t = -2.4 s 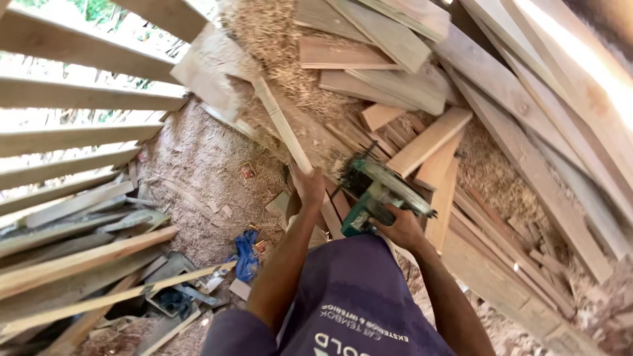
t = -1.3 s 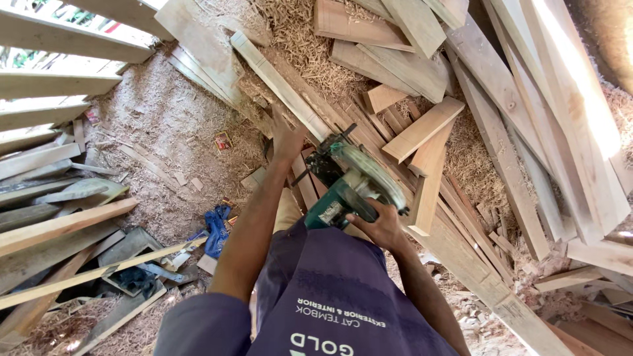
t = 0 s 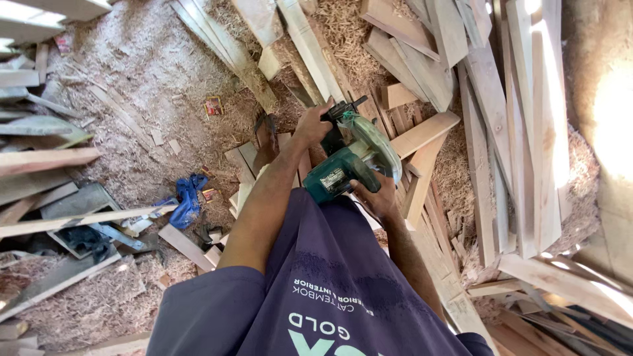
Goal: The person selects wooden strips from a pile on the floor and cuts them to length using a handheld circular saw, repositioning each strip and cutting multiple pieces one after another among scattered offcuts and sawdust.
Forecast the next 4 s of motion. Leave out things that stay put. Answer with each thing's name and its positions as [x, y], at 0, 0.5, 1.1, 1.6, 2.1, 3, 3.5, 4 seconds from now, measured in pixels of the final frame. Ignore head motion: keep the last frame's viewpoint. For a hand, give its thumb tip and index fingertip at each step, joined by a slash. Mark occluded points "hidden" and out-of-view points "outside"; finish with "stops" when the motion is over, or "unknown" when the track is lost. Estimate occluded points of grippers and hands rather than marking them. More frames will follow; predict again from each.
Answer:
green circular saw: [354, 156] [347, 145] [337, 137] [334, 132] [333, 126] [347, 126] [413, 187] [430, 205]
pale wooden plank: [312, 51] [312, 51] [312, 51] [312, 51] [312, 51] [312, 51] [312, 51] [308, 67]
left hand: [331, 123]/[333, 95] [323, 114]/[328, 89] [314, 107]/[320, 85] [311, 102]/[318, 78] [310, 93]/[316, 69] [320, 98]/[324, 74] [308, 113]/[306, 115] [346, 59]/[319, 49]
right hand: [351, 181]/[357, 180] [349, 170]/[355, 174] [340, 163]/[349, 170] [338, 156]/[344, 161] [334, 149]/[345, 158] [349, 153]/[357, 159] [405, 209]/[409, 207] [410, 209]/[412, 215]

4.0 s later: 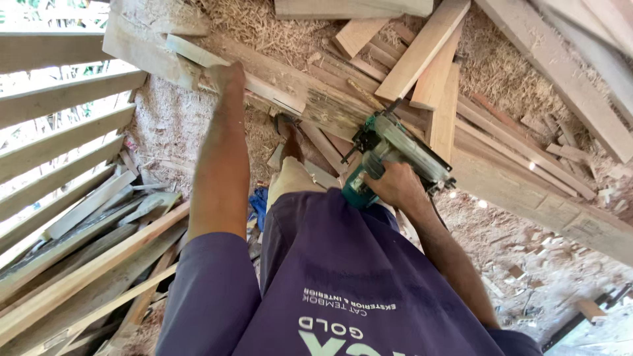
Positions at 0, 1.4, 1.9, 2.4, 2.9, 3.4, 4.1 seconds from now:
green circular saw: [394, 158] [359, 146] [326, 137] [325, 130] [315, 120] [294, 117] [277, 114]
pale wooden plank: [237, 75] [222, 60] stops
left hand: [239, 61]/[215, 67] [279, 98]/[235, 82] [296, 117]/[257, 80] [295, 114]/[261, 74] [281, 103]/[266, 70] [264, 100]/[255, 69] [252, 95]/[243, 66]
right hand: [364, 176]/[382, 174] [352, 175]/[368, 164] [320, 171]/[337, 160] [321, 163]/[338, 153] [314, 151]/[328, 141] [297, 144]/[314, 142] [275, 142]/[292, 141]

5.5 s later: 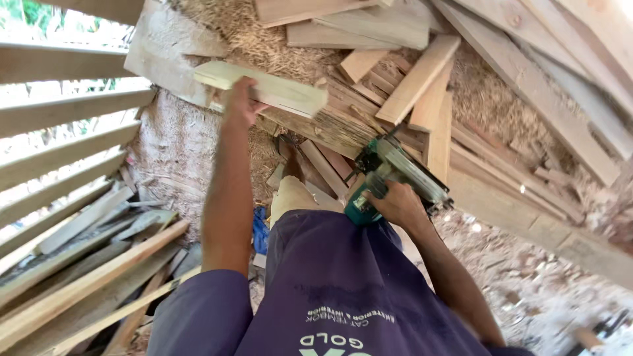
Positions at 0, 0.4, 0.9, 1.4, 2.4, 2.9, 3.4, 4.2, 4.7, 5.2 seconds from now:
green circular saw: [394, 178] [399, 180] [402, 186] [405, 184] [394, 167] [385, 166] [342, 155] [332, 141] [322, 136] [311, 130]
pale wooden plank: [261, 89] [273, 66] outside stops
light tan wooden plank: [418, 79] [418, 79] [418, 79] [430, 80] [256, 95] [249, 83] [239, 81] stops
left hand: [256, 78]/[255, 83] [262, 48]/[265, 52] [420, 95]/[399, 68] [432, 109]/[415, 72] [283, 95]/[259, 105] [268, 75]/[233, 86] [311, 132]/[273, 98] [303, 123]/[278, 87] [295, 117]/[280, 85] [284, 113]/[279, 86]
right hand: [364, 194]/[385, 193] [363, 197]/[377, 192] [365, 201]/[374, 196] [369, 205]/[378, 201] [379, 185]/[392, 179] [378, 192]/[393, 189] [341, 185]/[358, 179] [333, 168]/[346, 160] [327, 162]/[344, 161] [315, 156]/[333, 157]

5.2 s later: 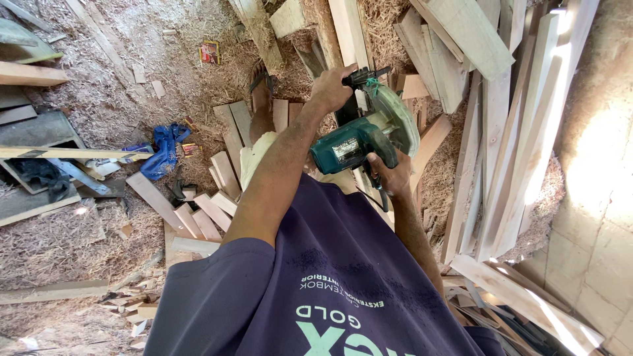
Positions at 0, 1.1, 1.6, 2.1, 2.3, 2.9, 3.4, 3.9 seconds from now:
green circular saw: [366, 127] [362, 114] [372, 164] [385, 220] [384, 219] [381, 206] [374, 182] [370, 160]
light tan wooden plank: [348, 33] [348, 33] [348, 33] [340, 53] [343, 47] [338, 49] [347, 34] [347, 34]
left hand: [346, 92]/[357, 66] [341, 73]/[352, 43] [345, 78]/[333, 53] [342, 22]/[325, 18] [346, 13]/[335, 7] [332, 74]/[340, 72] [341, 82]/[328, 44] [349, 120]/[354, 69]
right hand: [368, 153]/[373, 162] [364, 137]/[366, 142] [364, 190]/[368, 195] [367, 242]/[372, 238] [368, 240]/[371, 236] [369, 224]/[370, 224] [361, 207]/[362, 204] [362, 188]/[365, 179]

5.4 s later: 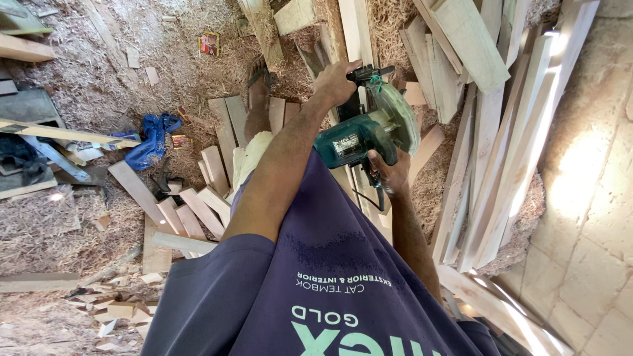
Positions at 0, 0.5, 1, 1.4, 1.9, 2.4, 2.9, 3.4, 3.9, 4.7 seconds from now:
green circular saw: [368, 125] [369, 114] [368, 110] [366, 135] [375, 204] [380, 203] [385, 187] [382, 187] [373, 191] [364, 196]
light tan wooden plank: [356, 32] [356, 32] [356, 32] [356, 32] [356, 32] [343, 51] [395, 52] [411, 54] [525, 46] [525, 46]
orange-tan wooden plank: [426, 150] [426, 150] [426, 150] [426, 150] [426, 150] [426, 150] [426, 150] [426, 150] [426, 150] [443, 166]
left hand: [350, 87]/[362, 62] [349, 76]/[363, 51] [350, 70]/[361, 47] [350, 98]/[351, 86] [351, 72]/[318, 60] [358, 68]/[334, 55] [398, 33]/[394, 35] [416, 38]/[413, 38] [434, 163]/[430, 151] [412, 183]/[413, 176]
right hand: [369, 150]/[373, 159] [368, 141]/[371, 148] [366, 134]/[369, 143] [360, 166]/[364, 170] [360, 229]/[362, 224] [360, 218]/[362, 217] [365, 192]/[371, 191] [370, 186]/[372, 180] [361, 187]/[356, 188] [351, 183]/[353, 179]

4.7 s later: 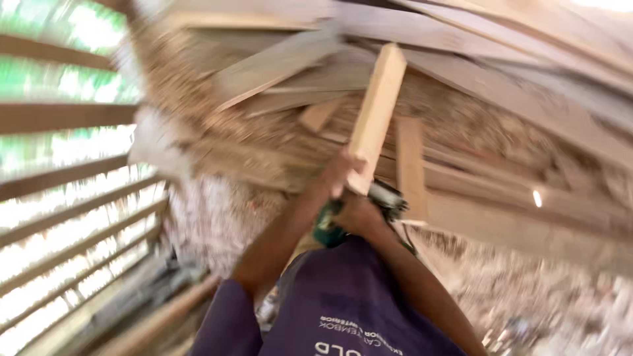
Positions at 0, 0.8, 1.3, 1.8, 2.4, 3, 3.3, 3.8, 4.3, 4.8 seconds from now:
green circular saw: [366, 208] [346, 185] [328, 205] [303, 214] [292, 209] [271, 196] [263, 190] [251, 189] stops
orange-tan wooden plank: [377, 117] [209, 153] [216, 156] [202, 150] stops
left hand: [365, 165]/[369, 154] [261, 164]/[236, 169] [246, 156]/[230, 166] [278, 200]/[254, 170] [270, 190]/[251, 161] [251, 179]/[242, 158] [246, 176]/[241, 155] [236, 175]/[232, 154] [234, 173]/[229, 152] [235, 174]/[226, 152]
right hand: [332, 215]/[341, 205] [342, 202]/[357, 192] [327, 234]/[343, 223] [291, 246]/[309, 234] [283, 238]/[303, 233] [268, 225]/[283, 217] [263, 218]/[279, 216] [250, 218]/[269, 216] [244, 219]/[263, 213] [250, 219]/[271, 211]

